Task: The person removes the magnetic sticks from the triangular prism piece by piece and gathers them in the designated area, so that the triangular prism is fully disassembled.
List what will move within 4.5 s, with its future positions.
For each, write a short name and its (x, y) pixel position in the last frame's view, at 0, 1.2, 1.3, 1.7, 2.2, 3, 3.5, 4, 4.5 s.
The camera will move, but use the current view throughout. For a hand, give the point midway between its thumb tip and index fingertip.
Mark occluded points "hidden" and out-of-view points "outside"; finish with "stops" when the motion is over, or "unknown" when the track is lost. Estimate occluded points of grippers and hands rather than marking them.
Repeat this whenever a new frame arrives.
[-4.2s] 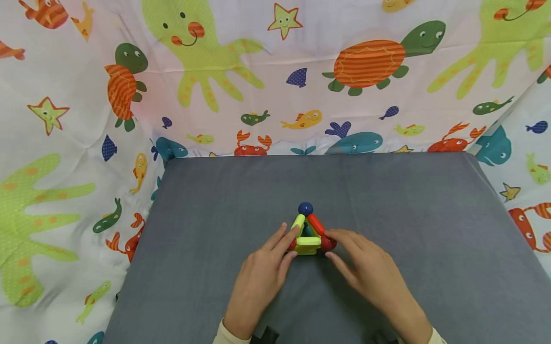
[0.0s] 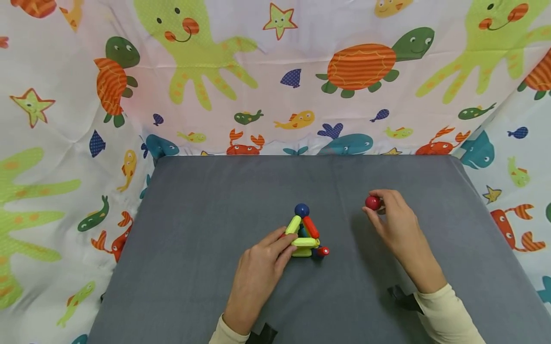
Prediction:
red magnetic ball: (373, 203) (360, 163) stops
right hand: (368, 203) (359, 164) (358, 164) (357, 161) (342, 192) (321, 251) stops

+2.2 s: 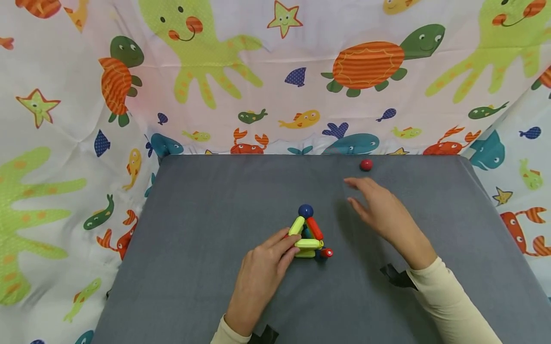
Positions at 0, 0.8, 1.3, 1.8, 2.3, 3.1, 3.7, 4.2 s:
short red magnetic stick: (327, 252) (327, 252) (328, 252) (330, 251) (332, 250) (353, 230) (349, 203) (341, 179)
right hand: (347, 193) (325, 252) (324, 252) (326, 251) (327, 250) (350, 227) (348, 206) (340, 182)

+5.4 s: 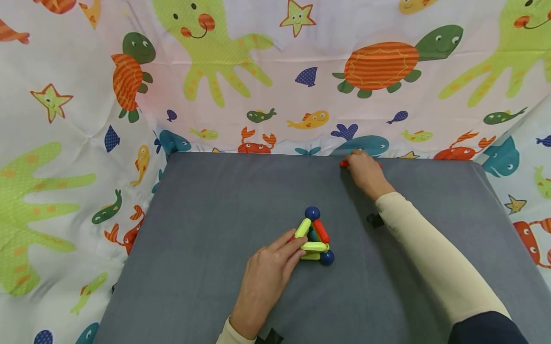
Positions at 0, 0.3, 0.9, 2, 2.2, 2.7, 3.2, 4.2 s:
short red magnetic stick: (321, 231) (321, 231) (321, 231) (321, 228) (323, 227) (328, 223) (332, 217) (332, 213)
right hand: (349, 165) (348, 165) (335, 181) (319, 226) (321, 224) (325, 221) (325, 218) (330, 215)

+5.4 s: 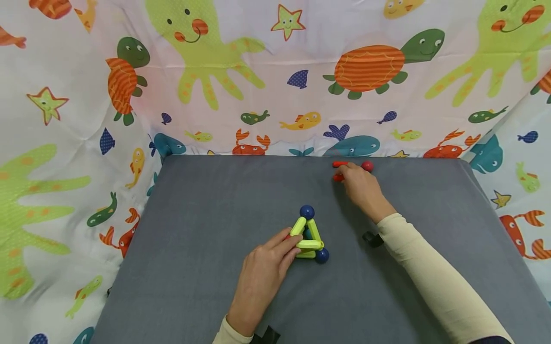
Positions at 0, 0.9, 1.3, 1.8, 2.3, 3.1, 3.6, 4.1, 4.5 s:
right hand: (341, 178) (342, 173) (342, 171) (335, 178) (317, 216) (306, 244) (301, 247) stops

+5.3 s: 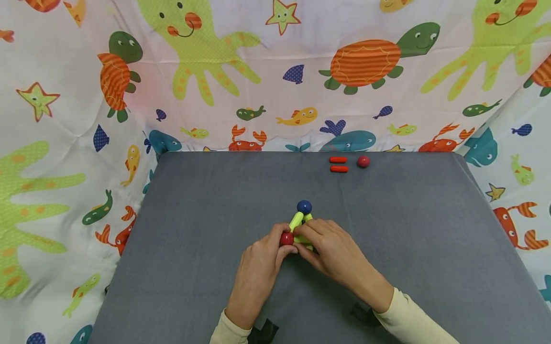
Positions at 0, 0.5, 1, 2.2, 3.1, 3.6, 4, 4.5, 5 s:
short lime-green magnetic stick: (302, 240) (303, 240) (323, 224) (337, 179) stops
long yellow magnetic stick: hidden hidden (307, 242) (307, 242) (307, 242) (307, 242) (307, 242) (300, 244) (304, 255)
right hand: (296, 242) (298, 241) (315, 227) (337, 180) (337, 178) (323, 194) (311, 228) (303, 245) (298, 256)

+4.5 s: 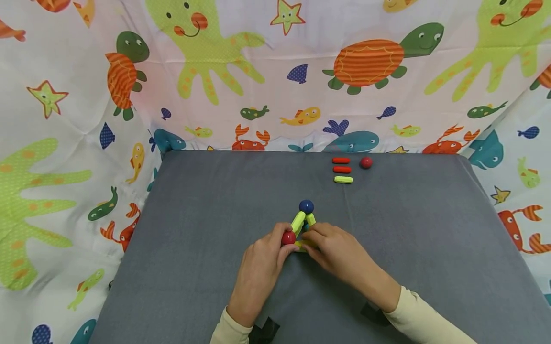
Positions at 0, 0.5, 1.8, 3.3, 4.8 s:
long yellow magnetic stick: (301, 244) (305, 254) (303, 259) (387, 195) (386, 164)
right hand: (304, 244) (300, 255) (302, 258) (382, 199) (383, 166)

